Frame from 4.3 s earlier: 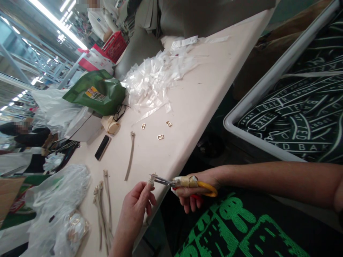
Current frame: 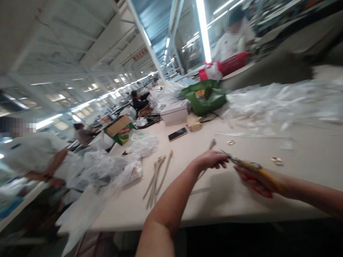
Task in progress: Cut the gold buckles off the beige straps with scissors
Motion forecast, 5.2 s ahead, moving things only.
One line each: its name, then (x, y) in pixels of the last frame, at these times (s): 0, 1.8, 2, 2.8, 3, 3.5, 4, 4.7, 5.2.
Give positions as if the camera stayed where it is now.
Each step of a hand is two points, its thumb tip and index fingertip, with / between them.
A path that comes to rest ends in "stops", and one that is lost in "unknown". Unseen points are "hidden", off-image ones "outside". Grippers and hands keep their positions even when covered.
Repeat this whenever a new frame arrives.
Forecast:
scissors with taped yellow and red handles: (251, 170) outside outside outside outside outside (269, 169) (282, 187) (282, 185)
gold buckle: hidden (217, 166) (217, 165) (217, 167) (215, 166) (212, 161) (229, 167) (252, 191) (247, 185)
left hand: (229, 157)/(229, 164) (223, 168)/(218, 168) (220, 166)/(217, 169) (219, 167)/(218, 169) (218, 167)/(215, 168) (217, 163)/(213, 162) (241, 171)/(230, 169) (256, 193)/(247, 192) (248, 188)/(246, 186)
right hand: (234, 164)/(247, 180) outside/(342, 249) outside outside outside outside (261, 173)/(255, 169) (265, 177)/(264, 183) (257, 186)/(261, 184)

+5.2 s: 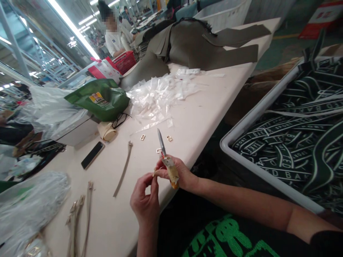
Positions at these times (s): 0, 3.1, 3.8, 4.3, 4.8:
scissors with taped yellow and red handles: (167, 161) hidden hidden (208, 183) (187, 191)
gold buckle: (154, 173) (152, 145) stops
beige strap: (124, 170) (206, 183) hidden hidden hidden
beige strap with gold buckle: (88, 216) (88, 216) (90, 188) (150, 202) (169, 215)
left hand: (155, 177)/(154, 175) (205, 190)/(204, 191) (91, 184)/(91, 186) (146, 211)/(144, 206) (170, 226)/(168, 221)

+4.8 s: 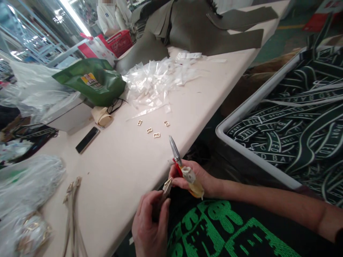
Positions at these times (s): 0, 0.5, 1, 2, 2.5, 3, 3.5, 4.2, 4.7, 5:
scissors with taped yellow and red handles: (184, 170) (193, 176) (188, 167) (195, 188) (198, 191) (202, 194) (207, 196) (208, 198) (203, 191) (204, 194)
beige strap with gold buckle: (166, 191) (170, 190) (163, 187) (155, 185) (160, 193) (164, 197) (174, 203) (175, 203) (174, 200) (176, 200)
left hand: (166, 199)/(164, 195) (172, 197)/(172, 199) (163, 188)/(163, 197) (155, 185)/(157, 196) (163, 195)/(161, 208) (164, 199)/(163, 201) (176, 205)/(179, 225) (173, 205)/(179, 206) (176, 202)/(180, 219) (177, 203)/(181, 218)
right hand: (170, 187)/(174, 179) (174, 181)/(175, 180) (183, 182)/(179, 181) (193, 201)/(198, 212) (206, 214)/(202, 204) (209, 218)/(208, 203) (210, 219)/(210, 208) (203, 214)/(212, 201) (205, 211)/(211, 197) (207, 217)/(211, 202)

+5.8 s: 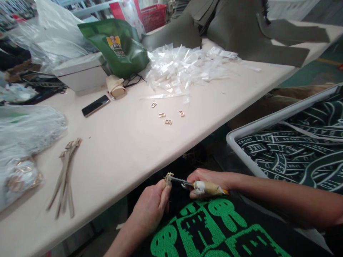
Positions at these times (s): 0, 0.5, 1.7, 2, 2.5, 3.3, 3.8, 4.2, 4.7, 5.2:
scissors with taped yellow and red handles: (197, 187) (180, 165) (174, 168) (175, 168) (174, 164) (155, 132) (161, 133) (163, 139) (164, 143) (164, 149)
beige strap with gold buckle: (168, 182) (149, 157) (140, 158) (149, 158) (139, 158) (138, 145) (146, 151) (150, 150) (150, 152) (154, 153)
left hand: (171, 183)/(168, 200) (151, 158)/(150, 167) (145, 158)/(140, 170) (152, 157)/(152, 169) (140, 158)/(136, 167) (141, 145)/(142, 154) (147, 153)/(147, 160) (151, 153)/(151, 165) (152, 152)/(153, 164) (156, 155)/(159, 162)
right hand: (191, 199)/(199, 194) (173, 175)/(181, 172) (172, 178)/(179, 174) (167, 178)/(174, 181) (167, 172)/(175, 175) (138, 143)/(145, 146) (150, 145)/(152, 148) (154, 149)/(153, 146) (153, 151)/(156, 147) (156, 149)/(158, 147)

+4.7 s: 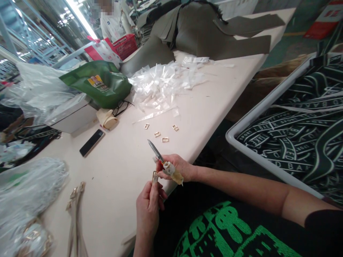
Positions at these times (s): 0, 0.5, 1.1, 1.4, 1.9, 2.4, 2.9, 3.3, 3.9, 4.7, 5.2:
scissors with taped yellow and red handles: (166, 165) (168, 173) (170, 163) (172, 160) (174, 162) (173, 164) (177, 167) (181, 177) (177, 181) (176, 178) (175, 181)
beige strap with gold buckle: (155, 179) (159, 180) (159, 180) (158, 178) (161, 181) (166, 186) (166, 189) (171, 194) (171, 193) (171, 194) (176, 198)
left hand: (157, 180)/(162, 191) (161, 182)/(167, 186) (161, 182)/(160, 173) (161, 181)/(158, 173) (161, 185)/(159, 175) (162, 191)/(158, 176) (165, 195)/(164, 187) (171, 198)/(169, 186) (172, 196)/(161, 180) (173, 196)/(163, 180) (178, 201)/(166, 182)
right hand: (158, 178)/(159, 171) (160, 175)/(162, 172) (160, 172)/(162, 169) (160, 177)/(163, 168) (161, 179)/(162, 174) (170, 181)/(168, 181) (171, 186)/(171, 179) (177, 192)/(175, 186) (169, 188)/(170, 181) (172, 190)/(171, 184) (170, 186)/(171, 180)

